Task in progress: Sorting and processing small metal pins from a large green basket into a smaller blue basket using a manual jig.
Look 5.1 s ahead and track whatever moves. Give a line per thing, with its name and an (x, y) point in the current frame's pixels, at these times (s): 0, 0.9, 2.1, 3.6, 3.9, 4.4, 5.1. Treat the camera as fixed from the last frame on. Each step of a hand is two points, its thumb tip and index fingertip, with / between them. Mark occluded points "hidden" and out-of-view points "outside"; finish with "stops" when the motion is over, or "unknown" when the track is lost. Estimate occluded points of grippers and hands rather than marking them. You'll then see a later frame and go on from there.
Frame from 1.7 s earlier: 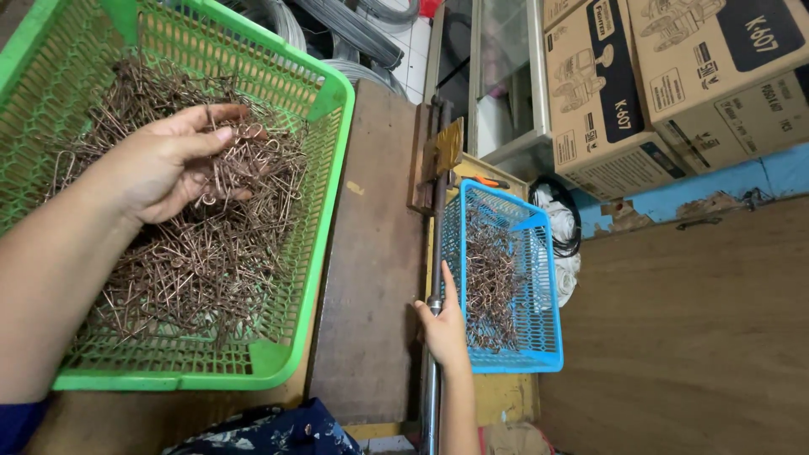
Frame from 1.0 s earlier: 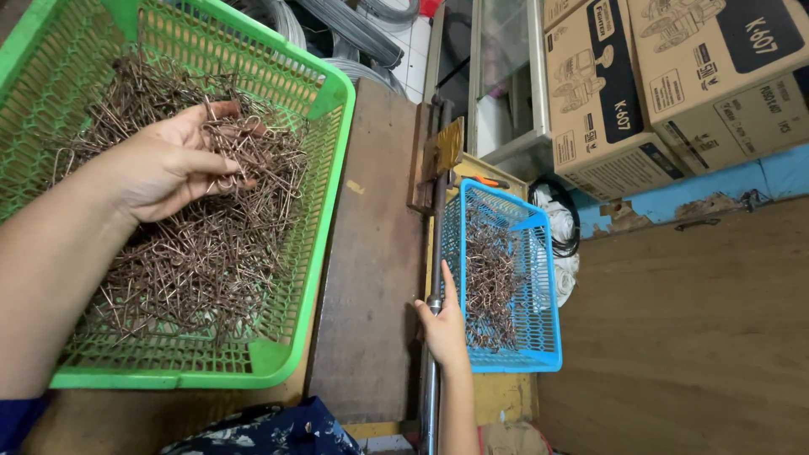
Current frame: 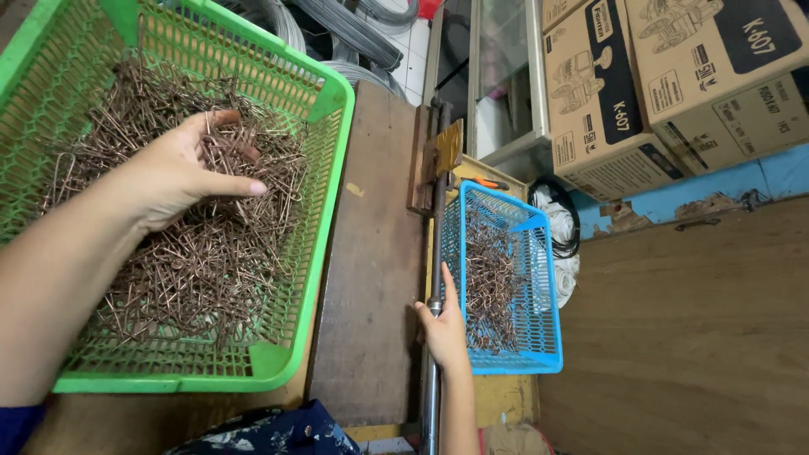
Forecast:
long steel jig lever: (435, 302) (435, 302) (432, 302) (465, 294) (465, 291) (463, 294) (443, 300)
hooked copper pin: hidden hidden (243, 148) (404, 161) (406, 157) (412, 159) (408, 165)
left hand: (252, 192)/(239, 116) (250, 166)/(239, 163) (235, 156)/(248, 142) (388, 155)/(383, 152) (389, 154)/(385, 151) (394, 156)/(391, 152) (400, 159)/(401, 152)
right hand: (420, 309)/(445, 264) (419, 310)/(445, 264) (416, 307)/(443, 263) (452, 301)/(474, 250) (453, 298)/(473, 250) (453, 301)/(472, 253) (433, 311)/(458, 261)

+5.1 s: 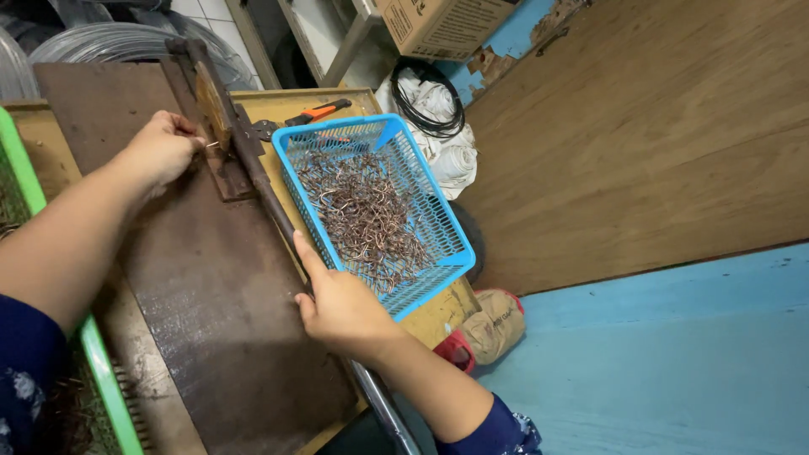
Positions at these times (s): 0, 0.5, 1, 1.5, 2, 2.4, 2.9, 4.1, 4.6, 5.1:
left hand: (199, 142)/(195, 133) (192, 133)/(187, 117) (209, 151)/(204, 143) (209, 153)/(205, 145) (274, 163)/(272, 130) (354, 235)/(355, 196) (345, 243)/(351, 202) (338, 236)/(351, 192) (342, 240)/(351, 195) (203, 152)/(178, 140)
right hand: (306, 301)/(304, 233) (308, 299)/(305, 236) (305, 297)/(302, 233) (300, 301)/(299, 237) (299, 297)/(309, 259) (294, 292)/(310, 273) (296, 297)/(313, 276) (301, 297)/(310, 280) (302, 303)/(314, 274) (296, 303)/(312, 250)

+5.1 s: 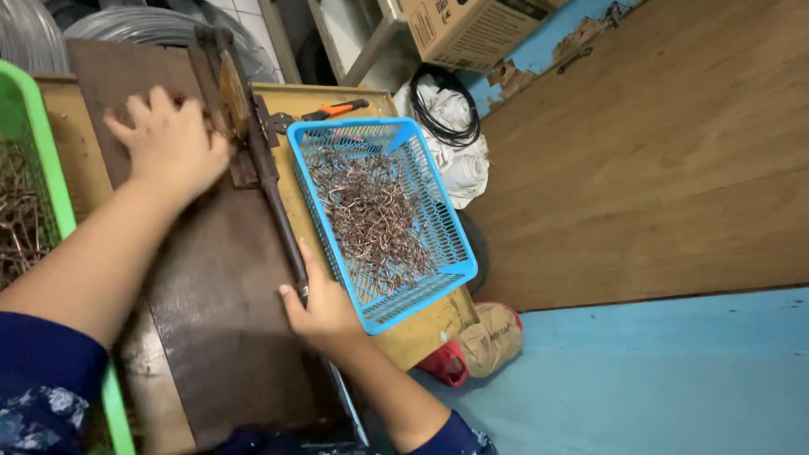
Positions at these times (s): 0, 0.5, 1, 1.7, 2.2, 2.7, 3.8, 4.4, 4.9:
long steel jig lever: (305, 288) (307, 274) (296, 275) (299, 287) (311, 274) (319, 264) (310, 285) stops
left hand: (213, 136)/(189, 122) (207, 132)/(198, 128) (207, 133)/(201, 125) (204, 134)/(202, 131) (211, 144)/(208, 144) (206, 145)/(202, 143) (188, 186)/(205, 174) unknown
right hand: (290, 292)/(310, 241) (298, 271)/(311, 230) (294, 269)/(315, 232) (276, 292)/(303, 238) (283, 283)/(312, 219) (292, 278)/(318, 209) (292, 295)/(312, 249) stops

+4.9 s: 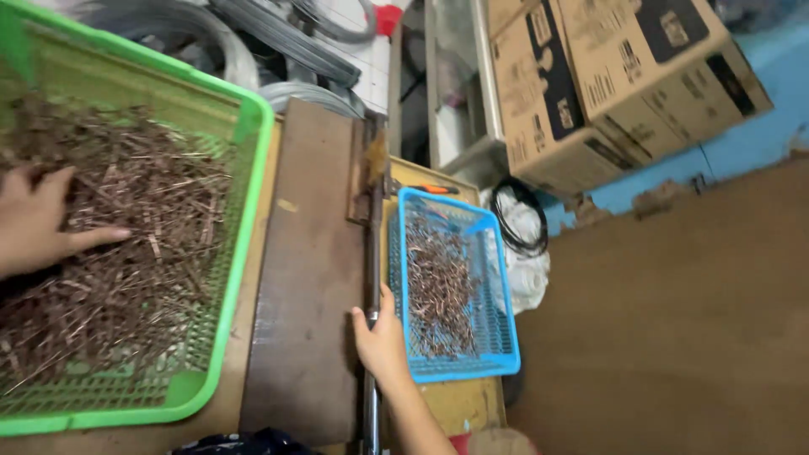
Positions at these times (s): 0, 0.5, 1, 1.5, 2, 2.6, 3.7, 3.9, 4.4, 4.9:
left hand: (118, 236)/(61, 168) (152, 245)/(89, 191) (118, 265)/(83, 227) (93, 232)/(99, 226) (88, 230)/(96, 220) (60, 189)/(67, 156) (140, 274)/(138, 245) (139, 276)/(138, 261) (109, 230)/(109, 219) (121, 232)/(140, 199)

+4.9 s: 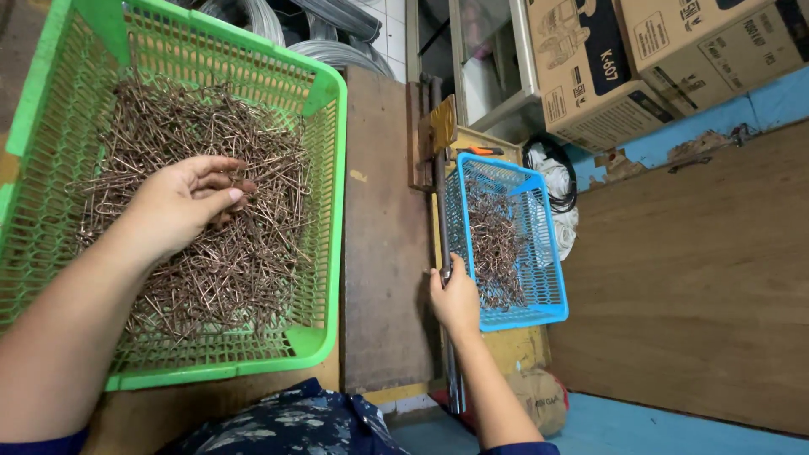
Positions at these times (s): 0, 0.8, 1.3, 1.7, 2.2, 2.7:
hooked copper pin: hidden hidden (228, 160) (227, 168) (235, 179) (277, 196)
left hand: (233, 198)/(242, 166) (267, 211)/(268, 194) (218, 171)/(230, 142) (218, 176)/(208, 137) (233, 192)/(236, 162) (266, 213)/(271, 202)

